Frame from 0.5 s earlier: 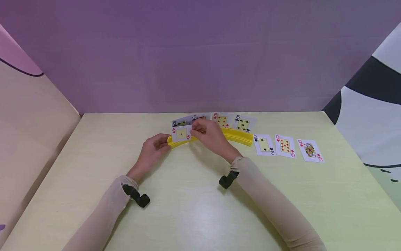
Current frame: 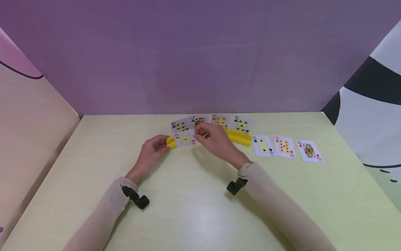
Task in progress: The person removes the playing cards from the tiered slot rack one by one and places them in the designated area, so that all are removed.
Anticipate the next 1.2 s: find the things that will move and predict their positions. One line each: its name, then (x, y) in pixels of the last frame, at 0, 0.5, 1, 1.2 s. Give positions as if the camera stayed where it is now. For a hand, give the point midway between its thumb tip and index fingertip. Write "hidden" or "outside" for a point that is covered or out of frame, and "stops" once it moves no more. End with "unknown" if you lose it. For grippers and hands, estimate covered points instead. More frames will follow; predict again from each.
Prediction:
ace of diamonds card: (185, 139) (192, 144) (204, 144) (211, 145)
right hand: (202, 136) (209, 141) (221, 141) (228, 142)

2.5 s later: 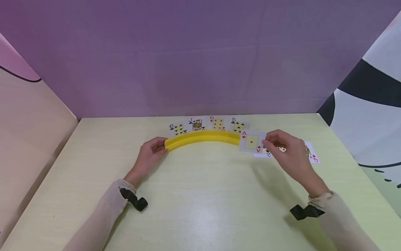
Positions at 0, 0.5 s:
ace of diamonds card: (252, 142) (277, 135)
right hand: (269, 141) (292, 134)

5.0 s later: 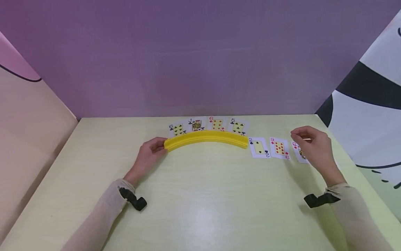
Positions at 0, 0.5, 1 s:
right hand: (296, 133) (279, 132) (267, 129)

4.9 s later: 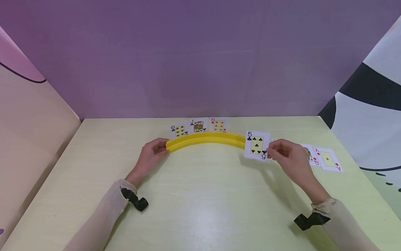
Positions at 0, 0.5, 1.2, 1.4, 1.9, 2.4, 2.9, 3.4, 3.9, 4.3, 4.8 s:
five of clubs card: (257, 145) (258, 157) (259, 171) (262, 172) (262, 174) stops
right hand: (272, 149) (273, 160) (273, 172) (276, 175) (276, 177) (277, 177) (275, 176) (266, 159) (255, 140) (247, 129) (238, 123)

